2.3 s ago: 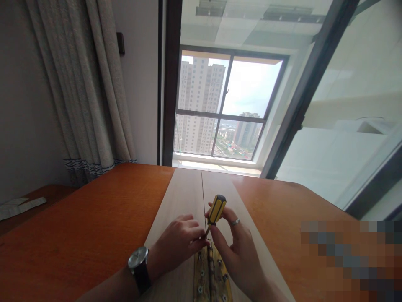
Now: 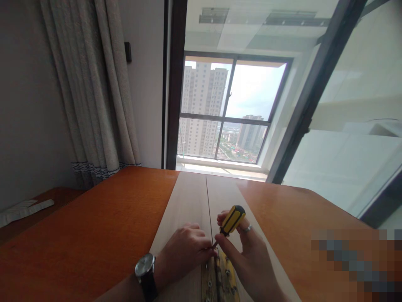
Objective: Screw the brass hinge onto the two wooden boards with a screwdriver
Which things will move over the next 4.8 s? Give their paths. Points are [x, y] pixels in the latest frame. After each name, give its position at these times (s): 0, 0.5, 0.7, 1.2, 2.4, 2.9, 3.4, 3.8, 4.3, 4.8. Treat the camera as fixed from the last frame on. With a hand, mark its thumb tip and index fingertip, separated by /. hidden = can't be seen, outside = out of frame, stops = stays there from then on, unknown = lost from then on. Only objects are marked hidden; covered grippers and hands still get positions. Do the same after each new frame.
yellow and black screwdriver: [230, 223] [228, 218] [229, 214] [231, 219] [235, 221] [237, 219] [235, 214] [235, 215] [234, 214] [238, 215]
right hand: [219, 232]/[219, 220] [223, 227]/[225, 203] [228, 226]/[228, 205] [223, 227]/[222, 213] [226, 227]/[227, 205] [227, 223]/[230, 199] [233, 222]/[245, 194] [228, 221]/[239, 195] [232, 225]/[248, 194] [229, 225]/[248, 194]

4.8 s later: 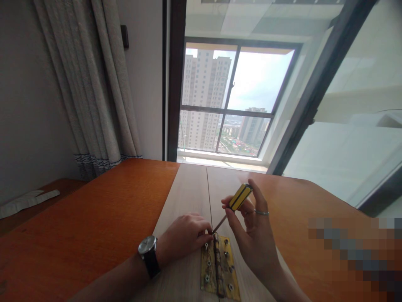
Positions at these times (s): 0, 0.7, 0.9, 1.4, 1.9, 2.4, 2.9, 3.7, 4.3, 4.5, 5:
yellow and black screwdriver: [237, 201] [239, 204] [236, 203] [237, 202] [234, 200] [236, 202] [235, 201] [243, 208] [240, 205] [235, 200] [239, 205]
right hand: [228, 210]/[247, 182] [229, 208]/[248, 180] [228, 208]/[249, 179] [231, 209]/[248, 180] [229, 209]/[252, 179] [227, 210]/[249, 180] [230, 212]/[247, 180] [234, 212]/[253, 180] [229, 207]/[245, 180] [232, 206]/[248, 180] [239, 208]/[242, 184]

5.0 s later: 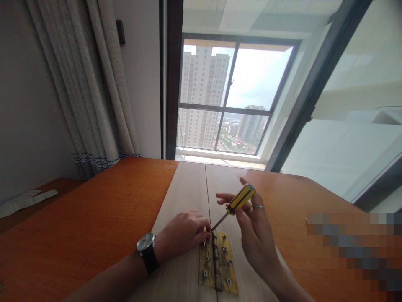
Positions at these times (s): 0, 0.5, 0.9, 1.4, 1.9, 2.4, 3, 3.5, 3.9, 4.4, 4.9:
yellow and black screwdriver: [237, 202] [240, 202] [247, 200] [238, 204] [230, 210] [231, 209] [224, 206] [221, 208] [222, 207] [219, 207] [218, 203]
small metal screw: [210, 231] [209, 229] [206, 218] [197, 217] hidden hidden hidden hidden hidden hidden hidden
left hand: [208, 238]/[207, 237] [208, 233]/[208, 234] [205, 221]/[204, 223] [194, 217]/[193, 219] [195, 218]/[196, 223] [196, 219]/[197, 224] [196, 218]/[200, 219] [194, 214]/[202, 214] [189, 210]/[201, 201] [193, 209]/[203, 206] [211, 229]/[213, 234]
right hand: [237, 205]/[240, 181] [238, 204]/[240, 185] [245, 202]/[248, 191] [237, 207]/[237, 191] [229, 215]/[228, 194] [230, 216]/[230, 193] [223, 212]/[215, 192] [222, 214]/[208, 206] [223, 211]/[209, 200] [220, 210]/[206, 197] [218, 206]/[206, 205]

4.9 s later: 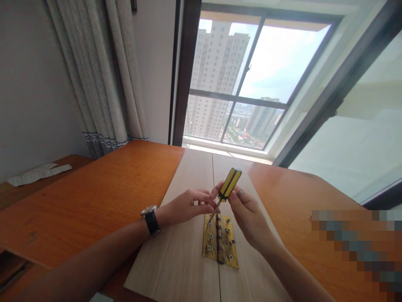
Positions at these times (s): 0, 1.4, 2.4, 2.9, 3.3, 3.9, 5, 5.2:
yellow and black screwdriver: [227, 187] [229, 193] [229, 193] [228, 194] [228, 196] [236, 196] [235, 201] [235, 192]
left hand: [219, 210]/[218, 215] [223, 221]/[211, 221] [226, 223]/[220, 223] [226, 221]/[216, 223] [226, 224]/[217, 222] [227, 221]/[209, 218] [224, 222]/[210, 216] [224, 223]/[211, 217]
right hand: [228, 190]/[214, 188] [215, 205]/[217, 195] [217, 206]/[218, 202] [216, 207]/[218, 196] [218, 208]/[212, 197] [219, 209]/[219, 196] [221, 212]/[224, 196] [224, 206]/[226, 193]

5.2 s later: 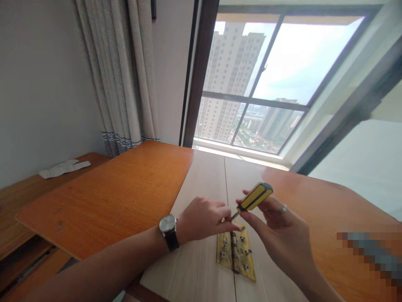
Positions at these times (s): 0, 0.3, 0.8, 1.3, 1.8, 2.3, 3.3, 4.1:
yellow and black screwdriver: [253, 199] [249, 198] [255, 198] [252, 199] [247, 196] [246, 201] [245, 195] [243, 200]
left hand: [240, 231]/[226, 223] [237, 223]/[232, 229] [239, 224]/[233, 228] [239, 228]/[228, 227] [241, 227]/[228, 226] [239, 224]/[223, 229] stops
right hand: [241, 212]/[243, 199] [241, 210]/[240, 198] [237, 210]/[239, 195] [242, 208]/[247, 187] [237, 209]/[238, 202] [233, 215]/[236, 203] [240, 207]/[237, 194] [238, 213]/[233, 200]

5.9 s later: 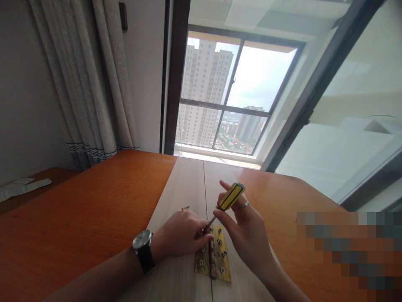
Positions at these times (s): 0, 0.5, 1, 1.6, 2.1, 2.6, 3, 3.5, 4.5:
yellow and black screwdriver: [227, 201] [228, 201] [226, 197] [229, 200] [231, 199] [232, 201] [229, 198] [228, 199] [257, 195]
small metal screw: [204, 232] [206, 231] [206, 230] [207, 230] [207, 231] [207, 231] [207, 230] [207, 229] [202, 213]
left hand: [209, 237]/[201, 239] [204, 236]/[199, 241] [205, 236]/[200, 239] [208, 238]/[200, 239] [209, 239]/[201, 239] [210, 238]/[201, 239] [209, 239]/[200, 239] [208, 237]/[201, 239] [202, 214]/[200, 218]
right hand: [216, 209]/[221, 185] [223, 210]/[220, 185] [223, 205]/[234, 177] [220, 206]/[226, 182] [226, 204]/[233, 177] [220, 206]/[235, 175] [226, 206]/[240, 175] [220, 207]/[239, 175] [250, 194]/[276, 174]

